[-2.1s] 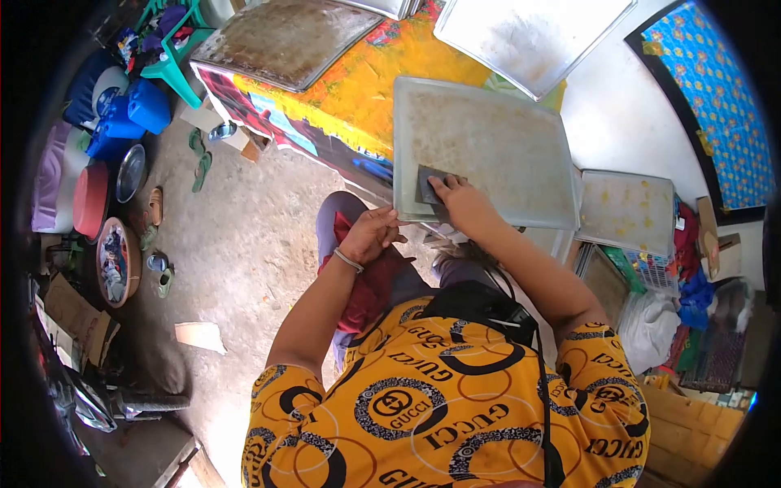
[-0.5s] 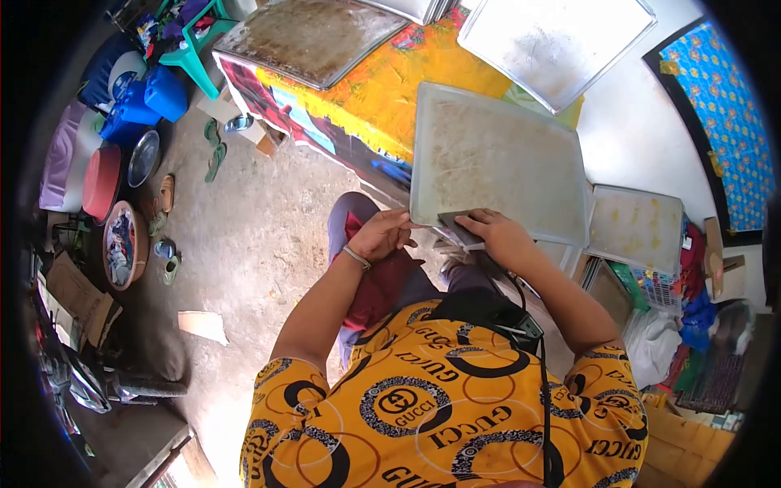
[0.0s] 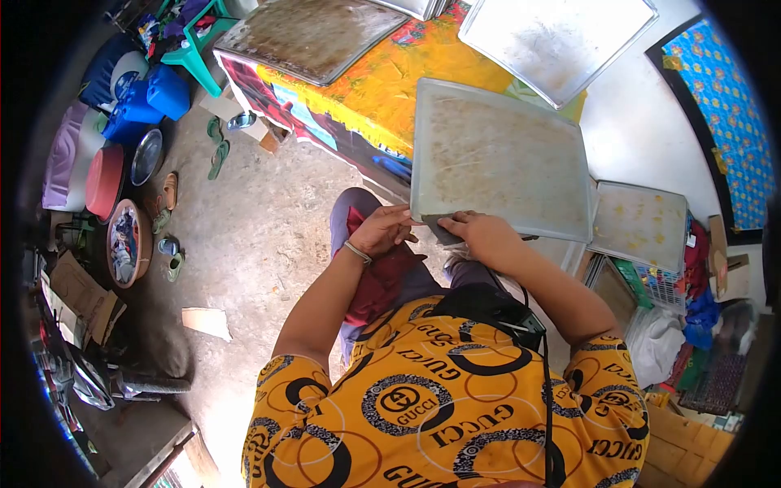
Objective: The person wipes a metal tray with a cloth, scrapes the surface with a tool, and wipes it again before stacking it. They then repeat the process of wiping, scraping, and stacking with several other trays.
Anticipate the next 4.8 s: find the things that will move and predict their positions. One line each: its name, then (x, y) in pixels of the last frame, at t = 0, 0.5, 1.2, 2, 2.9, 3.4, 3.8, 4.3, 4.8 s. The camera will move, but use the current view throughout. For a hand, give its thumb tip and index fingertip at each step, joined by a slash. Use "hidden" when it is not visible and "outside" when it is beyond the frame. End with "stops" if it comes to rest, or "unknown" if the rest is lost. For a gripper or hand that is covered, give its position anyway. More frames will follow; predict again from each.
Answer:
dark flat scraper: (444, 227) (440, 226) (458, 185) (451, 136) (452, 165) (494, 133) (491, 132) (438, 141) (438, 131)
right hand: (468, 238)/(444, 220) (460, 243)/(440, 219) (473, 197)/(471, 190) (455, 145)/(460, 139) (466, 180)/(460, 155) (492, 147)/(492, 146) (487, 150)/(487, 148) (450, 145)/(450, 140) (449, 135)/(449, 131)

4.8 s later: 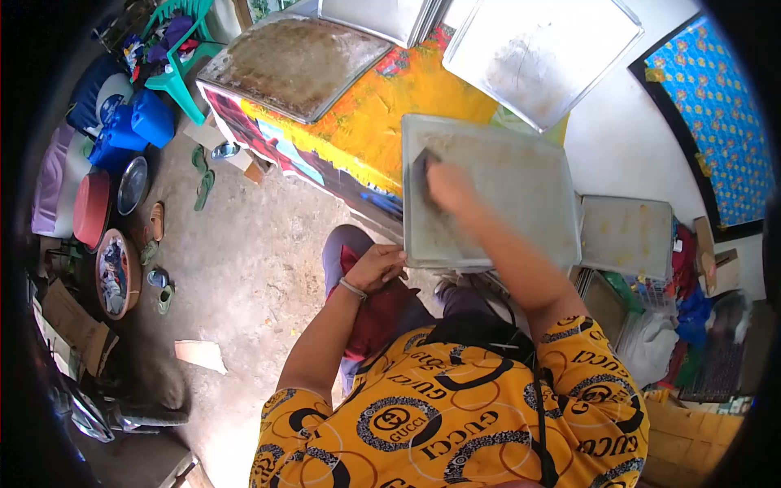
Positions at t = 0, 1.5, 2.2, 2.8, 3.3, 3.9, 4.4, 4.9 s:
stained metal baking tray: (489, 192) (490, 192) (488, 189) (492, 190) (462, 188) (444, 193) stops
dark flat scraper: (426, 168) (444, 139) (486, 150) (448, 154) (532, 178) (496, 215) (493, 184) (487, 183)
left hand: (404, 253)/(410, 260) (404, 255)/(413, 258) (402, 254)/(412, 253) (403, 253)/(412, 251) (351, 224)/(358, 222) (446, 261)/(468, 241) stops
right hand: (437, 173)/(437, 167) (445, 138)/(449, 146) (480, 151)/(480, 155) (454, 160)/(455, 164) (540, 191)/(534, 178) (509, 226)/(500, 207) (510, 194)/(494, 177) (501, 184)/(489, 172)

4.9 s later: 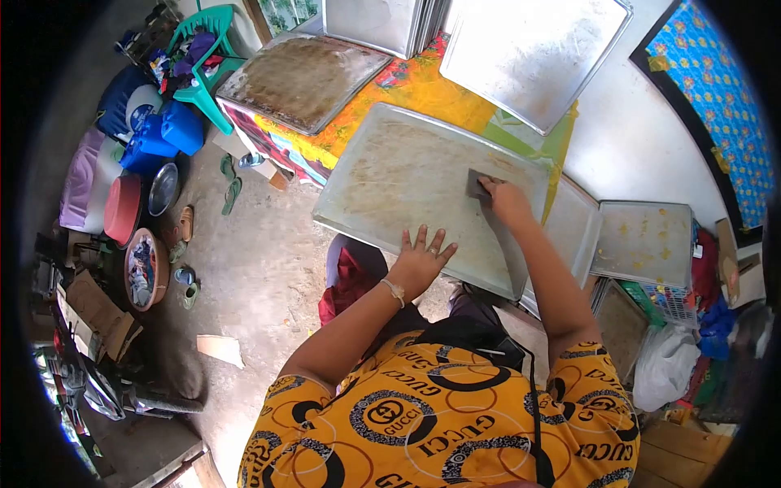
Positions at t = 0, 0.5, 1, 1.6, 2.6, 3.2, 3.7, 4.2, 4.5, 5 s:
dark flat scraper: (480, 185) (485, 182) (484, 158) (499, 203) (515, 189) (520, 188) (518, 179) (497, 173) (457, 170) (431, 147)
right hand: (494, 186)/(481, 174) (503, 189)/(487, 174) (501, 169)/(485, 155) (514, 213)/(503, 197) (533, 197)/(518, 182) (537, 194)/(522, 177) (532, 186)/(518, 171) (507, 179)/(498, 168) (467, 173)/(462, 167) (435, 152)/(437, 154)

